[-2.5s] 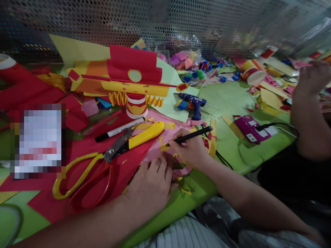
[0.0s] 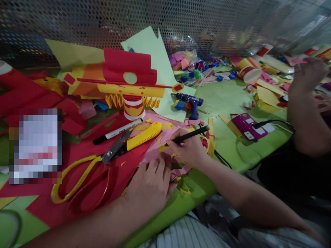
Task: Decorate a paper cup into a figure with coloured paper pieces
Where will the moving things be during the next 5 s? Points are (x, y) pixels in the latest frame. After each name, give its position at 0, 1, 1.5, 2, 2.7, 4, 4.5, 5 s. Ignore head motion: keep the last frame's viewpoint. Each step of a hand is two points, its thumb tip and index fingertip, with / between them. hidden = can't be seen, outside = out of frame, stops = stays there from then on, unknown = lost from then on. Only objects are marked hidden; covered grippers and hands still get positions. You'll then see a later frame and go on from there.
black pen: (188, 135) (190, 135) (191, 134) (191, 134) (191, 133) (198, 133) (195, 136) (195, 150)
left hand: (173, 180)/(167, 160) (172, 180)/(167, 159) (172, 180)/(167, 159) (172, 180)/(167, 160) (172, 180)/(166, 162) (172, 180)/(167, 160) (177, 186)/(171, 162) (175, 187)/(168, 159)
right hand: (167, 141)/(172, 143) (170, 141)/(174, 142) (171, 140)/(176, 142) (172, 140)/(176, 141) (172, 140)/(175, 141) (174, 137)/(177, 138) (171, 138)/(175, 139) (177, 144)/(171, 144)

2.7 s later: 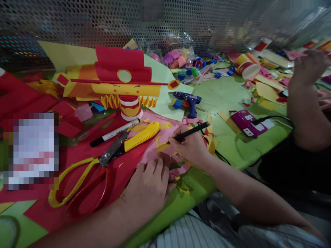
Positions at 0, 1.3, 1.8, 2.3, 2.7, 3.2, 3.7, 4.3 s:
black pen: (189, 132) (195, 132) (193, 135) (193, 149) (195, 143) (193, 137) (190, 136) (190, 137)
left hand: (171, 180)/(165, 162) (171, 180)/(165, 160) (176, 186)/(170, 162) (174, 187)/(167, 159) (165, 183)/(158, 161) (179, 183)/(171, 156) (179, 183)/(171, 159) (178, 183)/(169, 166)

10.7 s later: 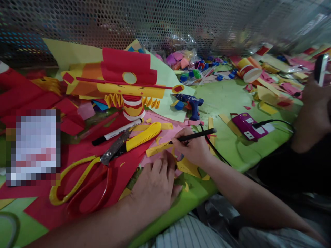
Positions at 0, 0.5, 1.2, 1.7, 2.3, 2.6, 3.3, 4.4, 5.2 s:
black pen: (193, 136) (193, 137) (194, 136) (194, 136) (195, 134) (196, 134) (197, 133) (212, 134) (188, 139)
long yellow paper strip: (159, 148) (159, 148) (159, 148) (159, 148) (159, 148) (159, 148) (159, 148) (159, 148) (172, 144)
left hand: (178, 183)/(171, 162) (179, 182)/(171, 163) (178, 183)/(171, 162) (179, 183)/(172, 161) (178, 182)/(172, 161) (178, 183)/(172, 162) (179, 182)/(171, 161) (179, 183)/(172, 158) (169, 172)/(167, 158)
right hand: (173, 140)/(176, 142) (173, 140)/(176, 142) (174, 140)/(177, 142) (174, 140)/(178, 142) (176, 139)/(179, 141) (177, 139)/(179, 141) (178, 138)/(180, 141) (183, 135)/(186, 138) (180, 134)/(171, 128)

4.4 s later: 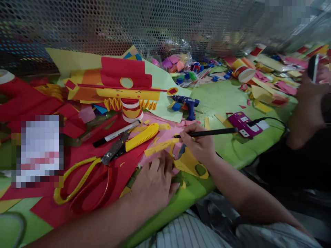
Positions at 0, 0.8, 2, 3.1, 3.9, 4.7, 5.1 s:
black pen: (206, 133) (185, 139) (171, 129) hidden hidden hidden hidden
long yellow paper strip: (161, 146) (169, 142) (159, 128) (183, 122) (194, 131) (185, 151) (184, 152)
red and yellow scissors: (99, 167) (99, 167) (99, 167) (104, 161) hidden (134, 155) (133, 155)
left hand: (177, 181)/(170, 157) (166, 170)/(165, 157) (148, 148)/(144, 149) (91, 186)/(98, 156) unknown
right hand: (180, 135)/(182, 137) (177, 134)/(168, 128) (175, 122)/(163, 114) (158, 129)/(160, 126) (160, 135)/(163, 133) (156, 146)/(165, 141) (156, 148)/(163, 141)

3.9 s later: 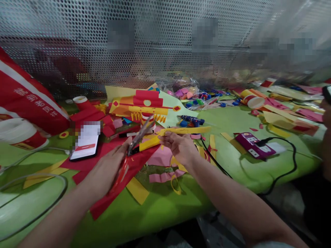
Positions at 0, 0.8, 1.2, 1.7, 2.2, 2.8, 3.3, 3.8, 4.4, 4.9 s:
long yellow paper strip: (186, 130) (179, 141) (178, 141) (177, 140) (181, 141) (181, 141) (179, 141) (184, 142) (186, 143) (187, 144)
right hand: (164, 133)/(168, 133) (161, 138)/(168, 138) (160, 139)/(166, 138) (160, 137)/(165, 137) (160, 135)/(164, 136) (162, 136)/(164, 136) (161, 136)/(165, 135) (162, 138)/(166, 138) stops

